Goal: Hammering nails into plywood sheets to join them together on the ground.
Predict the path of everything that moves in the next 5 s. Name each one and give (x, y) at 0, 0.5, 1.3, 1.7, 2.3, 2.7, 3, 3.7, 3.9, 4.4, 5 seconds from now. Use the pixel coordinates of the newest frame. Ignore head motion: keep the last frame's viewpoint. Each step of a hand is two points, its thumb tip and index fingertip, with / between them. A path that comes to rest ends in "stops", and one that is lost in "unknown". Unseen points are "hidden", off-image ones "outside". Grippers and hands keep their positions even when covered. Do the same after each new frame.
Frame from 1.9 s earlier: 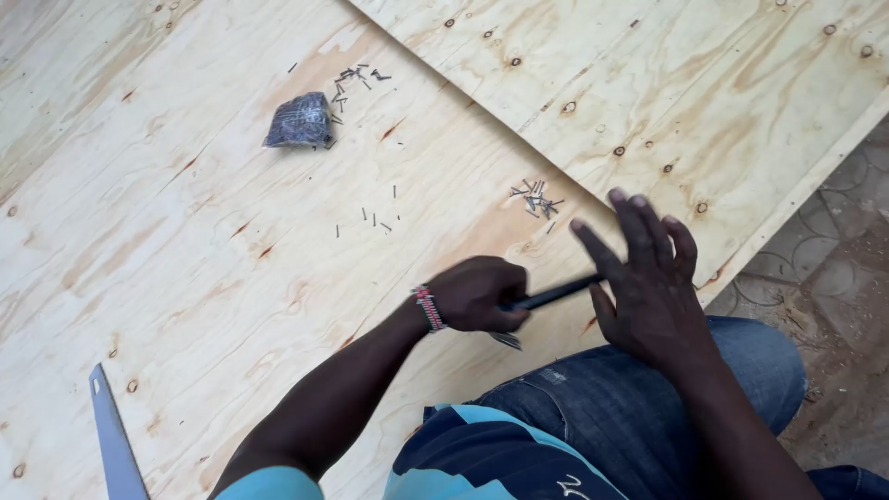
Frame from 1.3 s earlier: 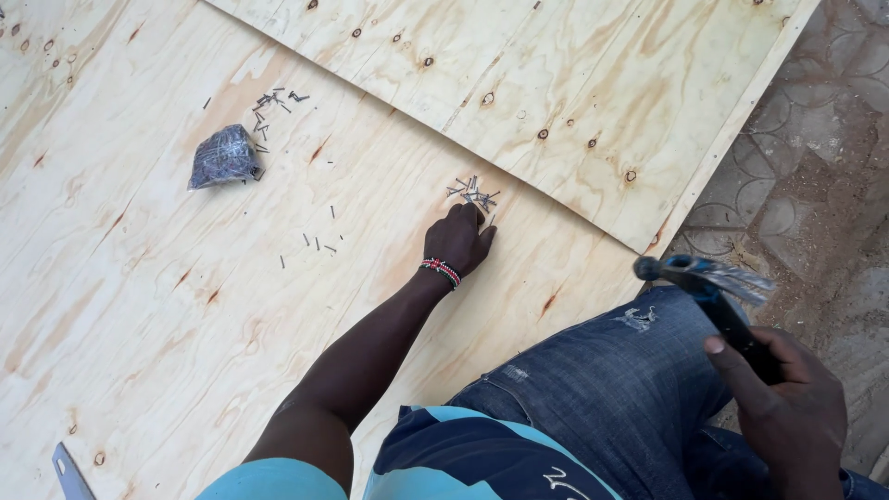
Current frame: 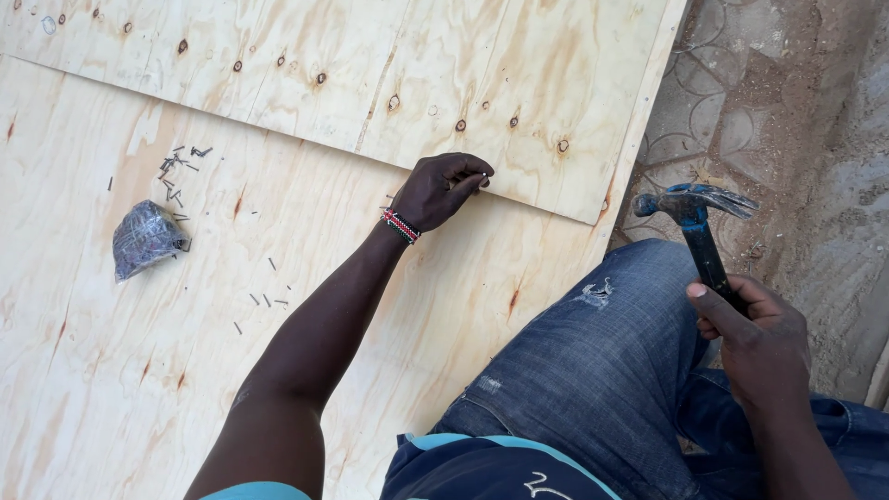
claw hammer with black and blue handle: (711, 267) (690, 269) (548, 246) (522, 237) (513, 245) (505, 248) (514, 242) (495, 249) (516, 238) (541, 223) (527, 232)
small steel nail: (485, 181) (482, 189) (480, 197) (476, 196) (477, 197) (477, 197) (474, 200) (471, 200) stops
left hand: (480, 180)/(487, 175) (477, 193)/(482, 190) (474, 201)/(480, 198) (477, 195)/(478, 191) (477, 198)/(477, 192) (476, 198)/(475, 194) (476, 201)/(475, 197) (473, 204)/(469, 198) (473, 203)/(468, 198) (471, 202)/(470, 189) (460, 190)/(477, 164)
right hand: (699, 294)/(701, 284) (681, 300)/(679, 293) (540, 280)/(545, 309) (532, 258)/(505, 287) (509, 265)/(507, 298) (506, 268)/(501, 301) (513, 265)/(503, 297) (501, 268)/(489, 306) (514, 260)/(501, 296) (528, 251)/(518, 285) (528, 243)/(526, 280)

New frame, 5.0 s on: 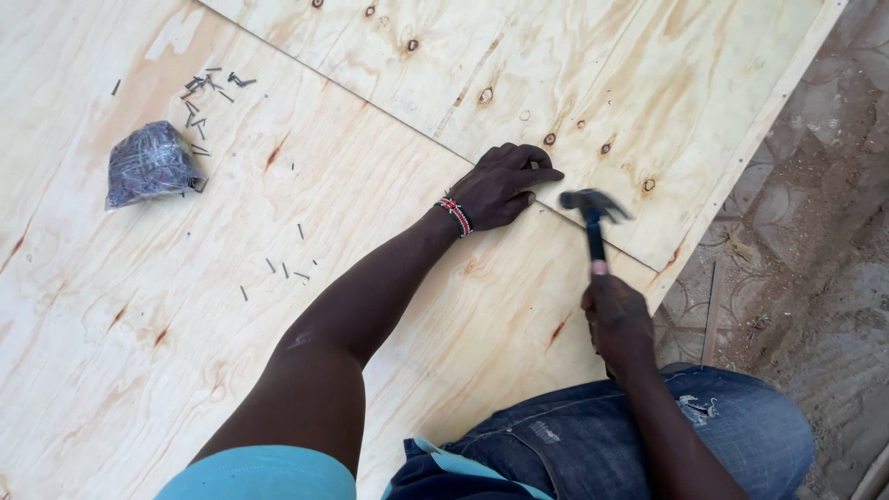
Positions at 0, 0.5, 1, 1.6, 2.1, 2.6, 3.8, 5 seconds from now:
claw hammer with black and blue handle: (599, 260) (621, 285) (580, 256) (565, 248) (676, 269) (682, 270) (753, 302) (597, 220)
left hand: (533, 198)/(560, 176) (518, 193)/(558, 182) (507, 191)/(550, 178) (504, 187)/(547, 175) (490, 121)/(514, 115) (468, 147)/(474, 139) (534, 209)/(533, 198) (398, 119)/(402, 114)
right hand: (598, 272)/(584, 307) (611, 299)/(585, 317) (582, 266)/(578, 304) (574, 259)/(572, 301) (651, 272)/(638, 291) (658, 271)/(645, 285) (720, 296)/(708, 307) (573, 228)/(594, 242)

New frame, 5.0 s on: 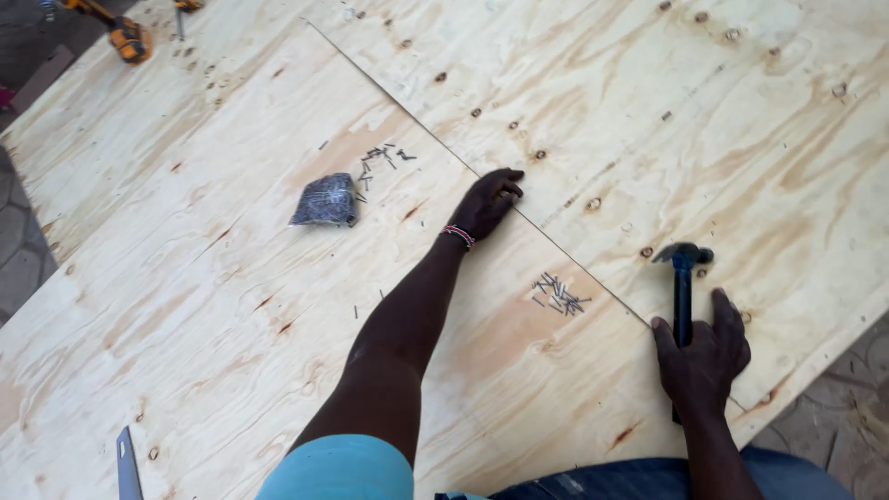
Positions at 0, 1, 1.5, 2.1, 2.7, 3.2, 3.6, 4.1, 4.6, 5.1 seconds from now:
claw hammer with black and blue handle: (682, 322) (674, 311) (675, 307) (547, 256) (523, 239) (538, 234) (531, 247) (525, 242) (648, 294) (655, 313)
left hand: (513, 198)/(517, 196) (509, 192)/(509, 190) (504, 202)/(507, 198) (506, 203)/(510, 200) (501, 205)/(506, 204) (499, 205)/(508, 184) (487, 203)/(500, 161) (481, 210)/(501, 169) (481, 209)/(503, 170) (539, 274)/(537, 267)
right hand: (655, 324)/(677, 344) (644, 309)/(669, 329) (649, 309)/(669, 337) (534, 264)/(533, 286) (520, 246)/(514, 277) (533, 250)/(521, 274) (521, 256)/(520, 283) (513, 248)/(520, 277) (624, 294)/(633, 323) (634, 310)/(639, 335)

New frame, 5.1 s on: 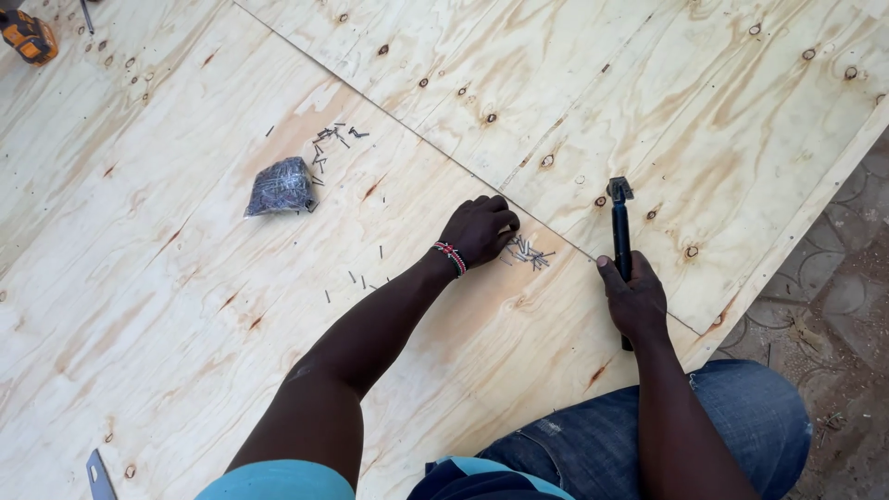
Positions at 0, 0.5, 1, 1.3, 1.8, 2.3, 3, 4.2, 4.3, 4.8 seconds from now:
claw hammer with black and blue handle: (622, 256) (629, 257) (636, 255) (653, 258) (681, 264) (708, 269) (692, 262) (443, 152) (446, 156) (457, 173)
small steel nail: hidden (480, 214) (406, 146) (406, 138) (409, 144) (406, 150) (424, 149) (416, 147) stops
left hand: (511, 235)/(508, 229) (490, 214)/(483, 209) (416, 149)/(413, 134) (407, 138)/(411, 130) (410, 142)/(413, 134) (415, 147)/(411, 139) (423, 150)/(422, 147) (412, 150)/(414, 150) (412, 152)/(413, 151) (402, 158)/(407, 138)

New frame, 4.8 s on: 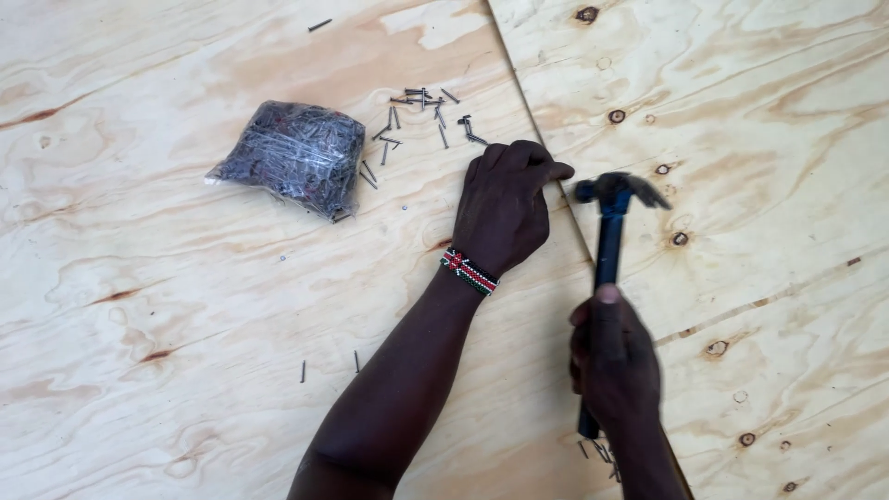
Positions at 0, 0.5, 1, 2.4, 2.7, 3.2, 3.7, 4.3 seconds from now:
claw hammer with black and blue handle: (606, 281) (616, 279) (602, 281) outside outside outside stops
small steel nail: hidden hidden hidden hidden hidden (586, 345) (601, 351) (581, 269)
left hand: (537, 198)/(568, 176) (532, 203)/(564, 180) (533, 211)/(564, 183) (595, 389)/(601, 384) (574, 372)/(577, 358) (583, 356)/(582, 341) (599, 354)/(619, 346) (585, 274)/(581, 268)
right hand: (614, 290)/(576, 324) (608, 314)/(585, 336) (600, 299)/(577, 333) outside outside outside/(678, 465) (679, 497)/(668, 468) (674, 497)/(671, 463)

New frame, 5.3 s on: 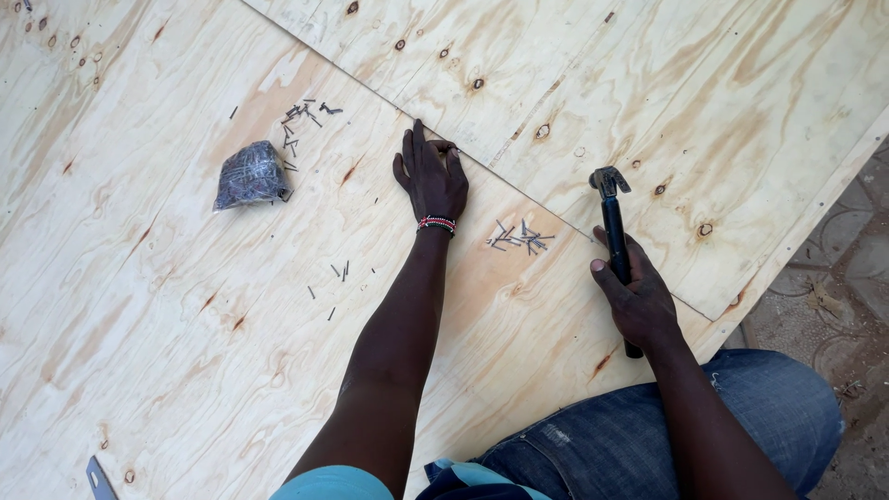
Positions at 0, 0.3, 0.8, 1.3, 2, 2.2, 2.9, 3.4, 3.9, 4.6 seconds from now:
claw hammer with black and blue handle: (618, 256) (625, 258) (625, 260) (598, 239) (560, 246) (551, 250) (606, 257) (560, 245) (554, 261) outside
small steel nail: (454, 151) (479, 162) (523, 195) (525, 193) (526, 193) (524, 193) (520, 200) (520, 200) hidden hidden
left hand: (456, 151)/(451, 151) (481, 161)/(482, 156) (526, 196)/(530, 190) (526, 196)/(531, 190) (524, 197)/(528, 191) (523, 194)/(528, 191) (500, 202)/(521, 154) (493, 197)/(519, 152) (489, 198)/(517, 158) (500, 233)/(497, 229)
right hand: (590, 261)/(591, 248) (596, 262)/(599, 261) (599, 259)/(603, 265) (578, 247)/(579, 274) (544, 262)/(560, 290) (538, 253)/(551, 288) (577, 262)/(572, 285) (542, 249)/(555, 280) (541, 266)/(559, 301) outside

